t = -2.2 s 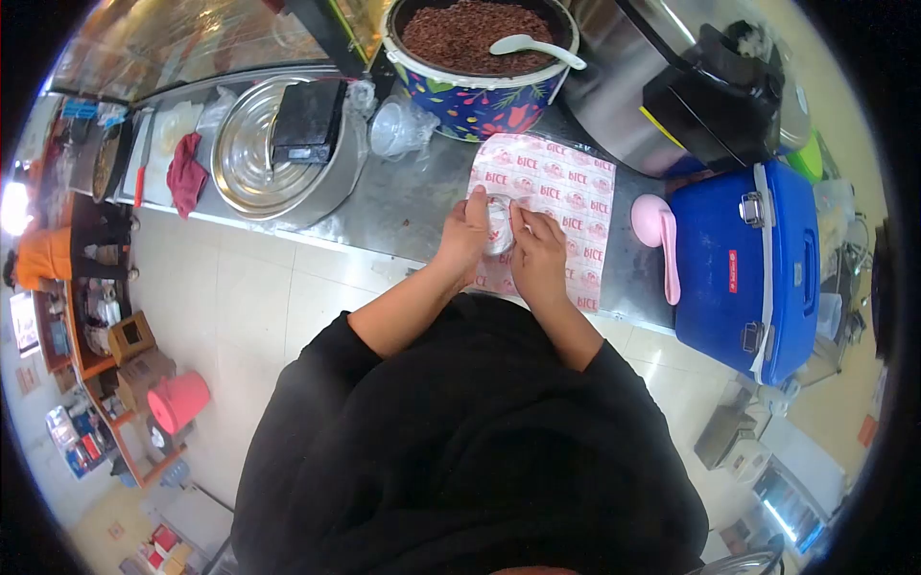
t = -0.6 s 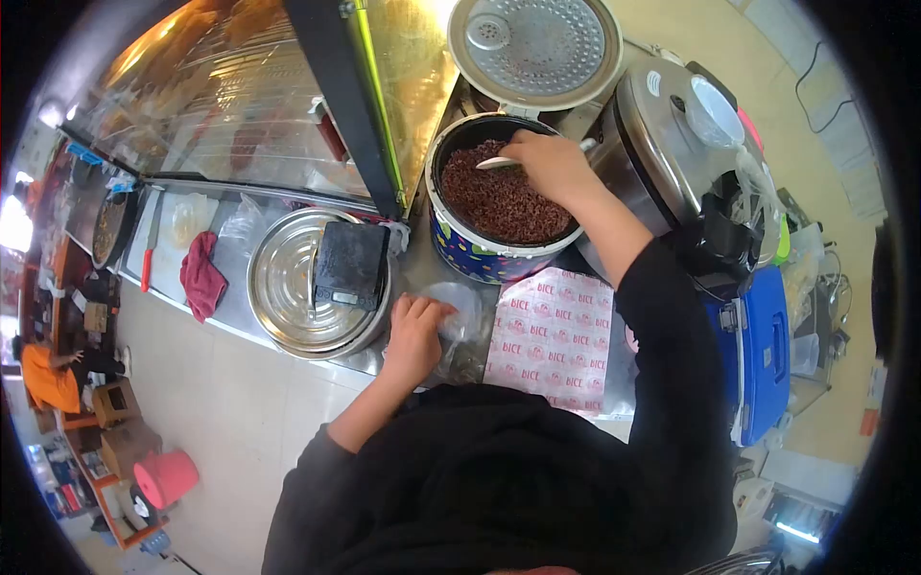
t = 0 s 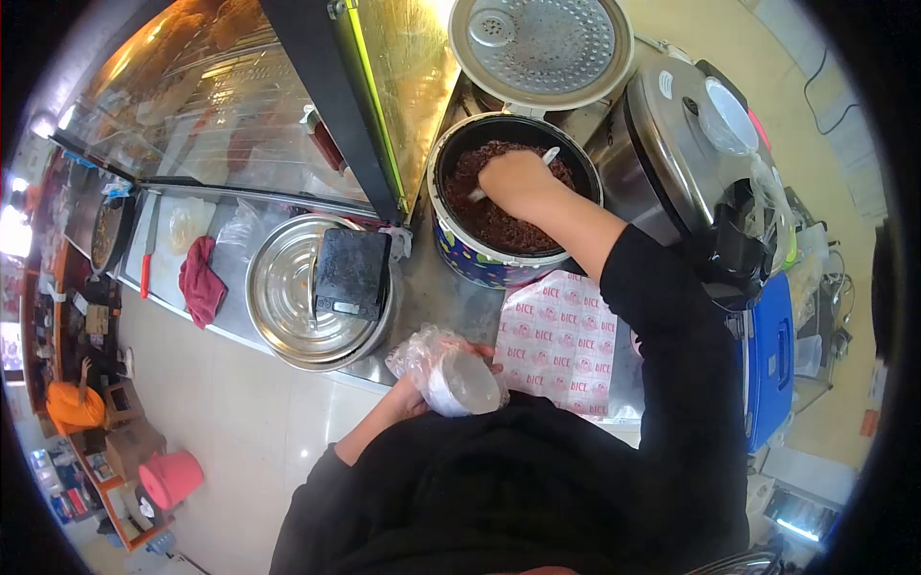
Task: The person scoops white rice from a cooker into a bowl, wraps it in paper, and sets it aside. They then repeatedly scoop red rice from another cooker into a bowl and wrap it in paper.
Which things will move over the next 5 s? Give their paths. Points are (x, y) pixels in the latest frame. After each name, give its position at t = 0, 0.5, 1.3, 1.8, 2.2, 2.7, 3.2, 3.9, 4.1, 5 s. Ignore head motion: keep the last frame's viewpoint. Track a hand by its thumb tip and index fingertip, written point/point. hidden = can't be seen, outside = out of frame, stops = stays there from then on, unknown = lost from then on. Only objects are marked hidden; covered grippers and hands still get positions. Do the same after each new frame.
white rice paddle: (507, 178) (523, 142) (523, 214) (559, 184) (565, 152) (546, 209) (540, 226) (531, 189) (561, 153) (559, 199)
small white bowl lined with plastic: (462, 381) (464, 369) (424, 237) (451, 196) (503, 179) (436, 241) (431, 224) (509, 188) (496, 167) (530, 307)
left hand: (457, 341)/(479, 347) (387, 325)/(470, 327) (374, 249)/(422, 205) (436, 191)/(430, 170) (463, 157)/(508, 150) (389, 258)/(411, 217) (381, 223)/(410, 196) (473, 156)/(507, 157) (449, 147)/(495, 140) (491, 281)/(530, 279)
right hand: (493, 182)/(497, 183) (512, 146)/(512, 144) (520, 220)/(495, 214) (571, 183)/(551, 180) (584, 157)/(561, 130) (538, 215)/(538, 213) (544, 228)/(522, 228) (559, 215)/(534, 177) (586, 169)/(564, 134) (612, 313)/(608, 306)

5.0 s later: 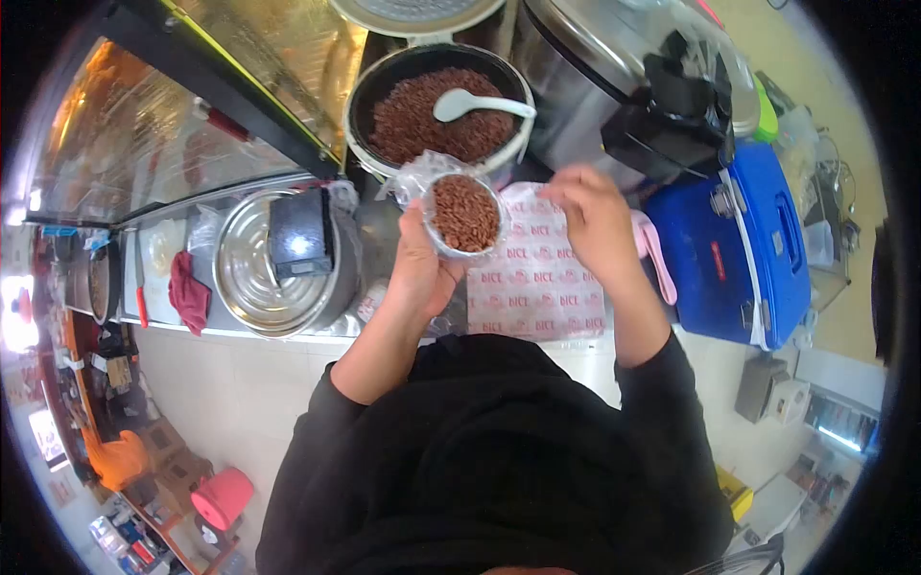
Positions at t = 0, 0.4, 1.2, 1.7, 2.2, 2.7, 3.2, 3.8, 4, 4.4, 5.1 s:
small white bowl lined with plastic: (462, 214) (559, 266) (450, 253) (428, 249) stops
left hand: (409, 196)/(458, 187) (554, 287)/(554, 245) (428, 252)/(404, 239) (552, 316)/(570, 300) (554, 283)/(571, 256) (556, 274)/(536, 209) (514, 297)/(525, 282) (523, 304)/(532, 285) (532, 288)/(532, 280) (535, 284)/(536, 278) (541, 299)/(535, 289)
right hand: (559, 201)/(552, 195) (567, 336)/(565, 312) (569, 333)/(573, 327) (576, 246)/(570, 241) (580, 229)/(580, 224) (593, 234)/(591, 223) (602, 303)/(591, 295) (591, 294)/(587, 282) (599, 288)/(597, 280) (614, 264)/(616, 251) (592, 289)/(591, 284)

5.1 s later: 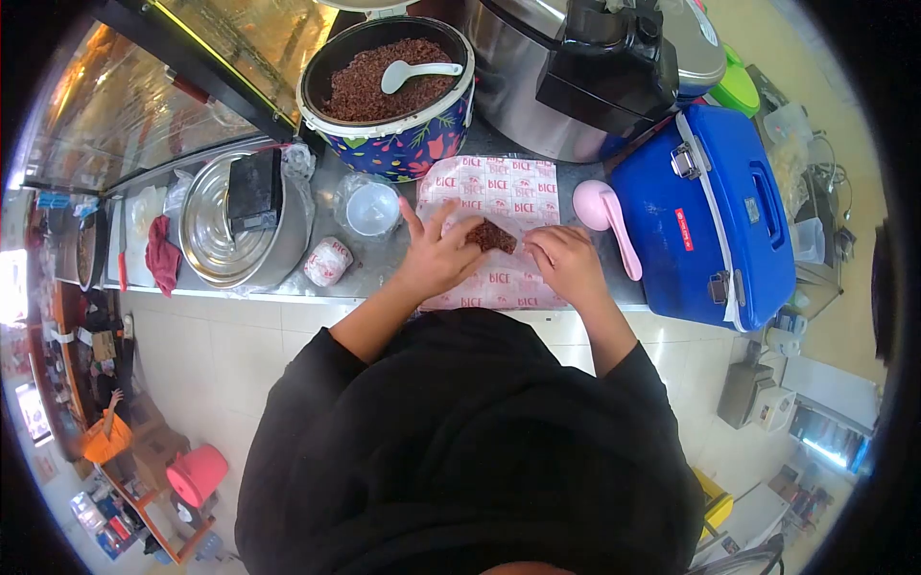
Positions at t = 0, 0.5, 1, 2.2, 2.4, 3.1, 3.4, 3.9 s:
white rice paddle: (417, 70) (417, 70) (417, 70) (417, 70) (417, 70) (417, 70) (417, 70) (393, 41)
small white bowl lined with plastic: (371, 208) (371, 208) (371, 208) (371, 208) (371, 208) (387, 198) (318, 208) (289, 166)
RICE-printed paper wrapper with red rice portion: (491, 240) (493, 240) (492, 240) (446, 238) (413, 254) (357, 268) (354, 262) (349, 253)
left hand: (481, 259)/(474, 248) (461, 242)/(469, 232) (454, 261)/(461, 248) (421, 207)/(441, 217) (399, 225)/(399, 229) (387, 277)/(377, 248) (269, 214)/(328, 194) (250, 187)/(286, 161)
right hand: (536, 250)/(534, 245) (535, 266)/(529, 262) (536, 263)/(526, 252) (467, 257)/(458, 219) (445, 259)/(433, 228) (415, 198)/(415, 199) (345, 163)/(356, 168) (382, 44)/(377, 40)

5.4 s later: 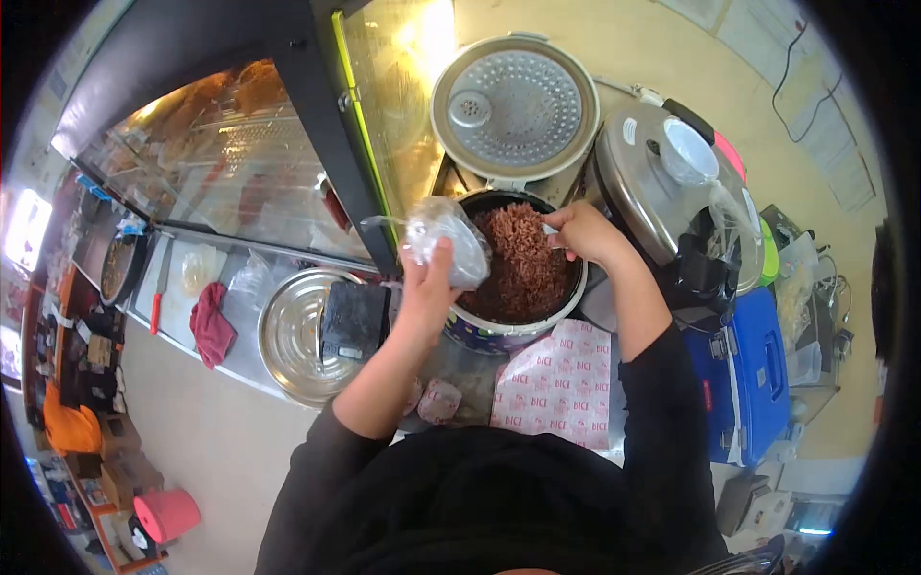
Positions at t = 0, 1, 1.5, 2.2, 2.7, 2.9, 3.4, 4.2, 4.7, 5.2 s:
white rice paddle: (544, 234) (532, 239) (521, 297) (551, 246) (508, 250) (531, 238) (525, 243) (543, 282) stops
small white bowl lined with plastic: (450, 249) (427, 256) (432, 260) (478, 259) (485, 251) (481, 247) (450, 254) (564, 398) (563, 397) (496, 379)
left hand: (439, 233)/(436, 230) (385, 262)/(406, 242) (385, 263)/(411, 239) (465, 243)/(489, 240) (453, 233)/(480, 228) (438, 231)/(479, 223) (428, 245)/(447, 235) (560, 415)/(585, 388) (561, 413)/(559, 376) (499, 372)/(497, 348)
right hand: (551, 240)/(539, 227) (523, 248)/(522, 248) (523, 298)/(504, 294) (562, 257)/(543, 223) (543, 276)/(521, 243) (555, 259)/(532, 227) (552, 257)/(526, 242) (577, 456)/(577, 443) (569, 463)/(571, 460) (587, 417)/(587, 414)

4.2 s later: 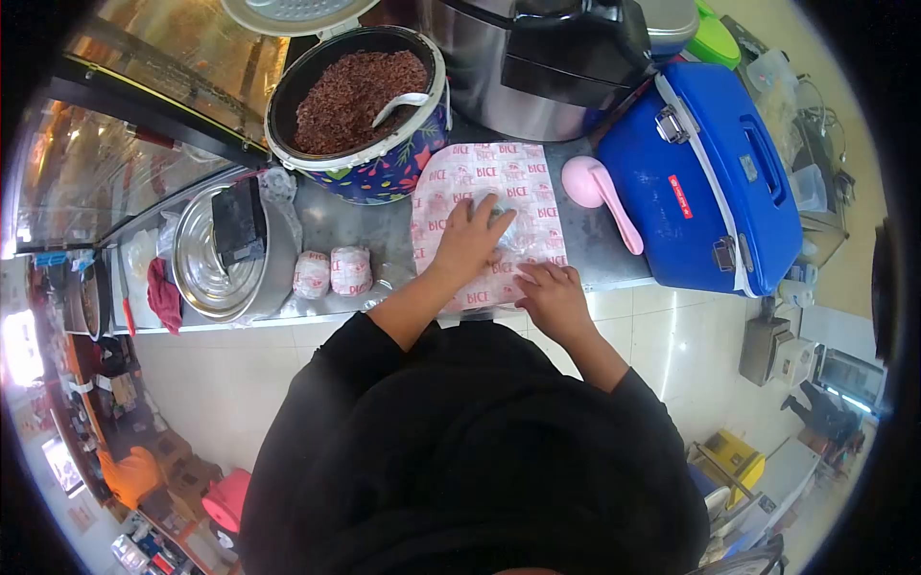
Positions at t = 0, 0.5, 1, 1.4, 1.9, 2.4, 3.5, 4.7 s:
small white bowl lined with plastic: (491, 230) (482, 227) (377, 224) stops
RICE-printed paper wrapper with red rice portion: (488, 226) (488, 226) (488, 233) (490, 228) (496, 222) (500, 239) (500, 241) (498, 233)
left hand: (492, 252)/(509, 211) (484, 247)/(463, 202) (361, 212)/(340, 185) (490, 279)/(512, 258) (499, 240)/(514, 208) (465, 243)/(472, 231) (453, 254)/(464, 241) (480, 246)/(477, 235)
right hand: (525, 298)/(520, 282) (517, 309)/(520, 305) (516, 245)/(518, 241) (536, 191)/(539, 184) (524, 184)/(535, 163) (560, 249)/(556, 249) (552, 269)/(539, 260) (523, 247)/(521, 238)

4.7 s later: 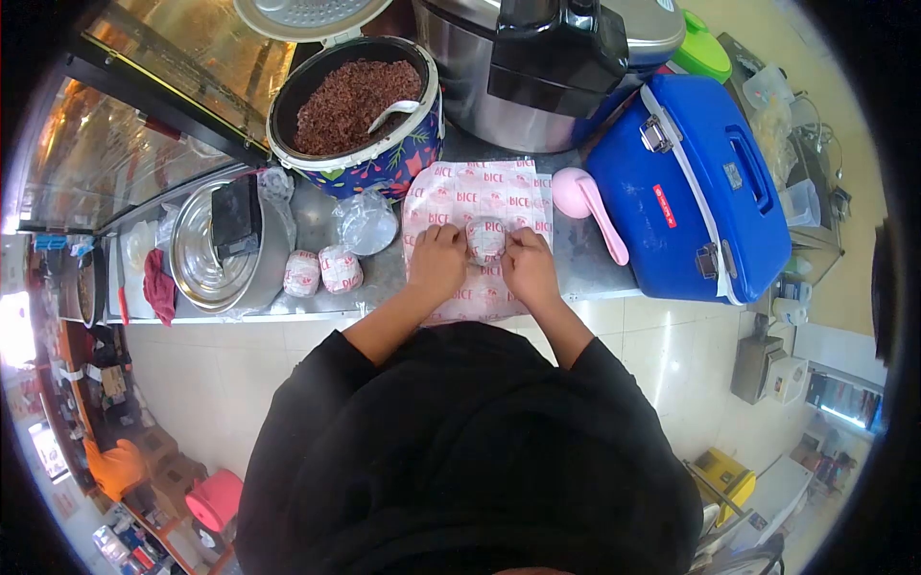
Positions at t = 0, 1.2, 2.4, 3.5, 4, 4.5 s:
white rice paddle: (394, 109) (394, 109) (355, 72) (383, 65) (364, 61) (367, 139)
small white bowl lined with plastic: (367, 226) (363, 240) (225, 166) (257, 114) (253, 109) (231, 129)
RICE-printed paper wrapper with red rice portion: (485, 240) (315, 299) (306, 284) stops
left hand: (466, 251)/(463, 240) (323, 294)/(304, 282) (185, 197)/(225, 152) (223, 117)/(253, 99) (216, 117)/(255, 98) (189, 147)/(234, 115)
right hand: (508, 254)/(507, 245) (370, 222)/(357, 215) (334, 84)/(340, 83) (379, 70)/(355, 65) (356, 56)/(352, 54) (361, 133)/(351, 140)

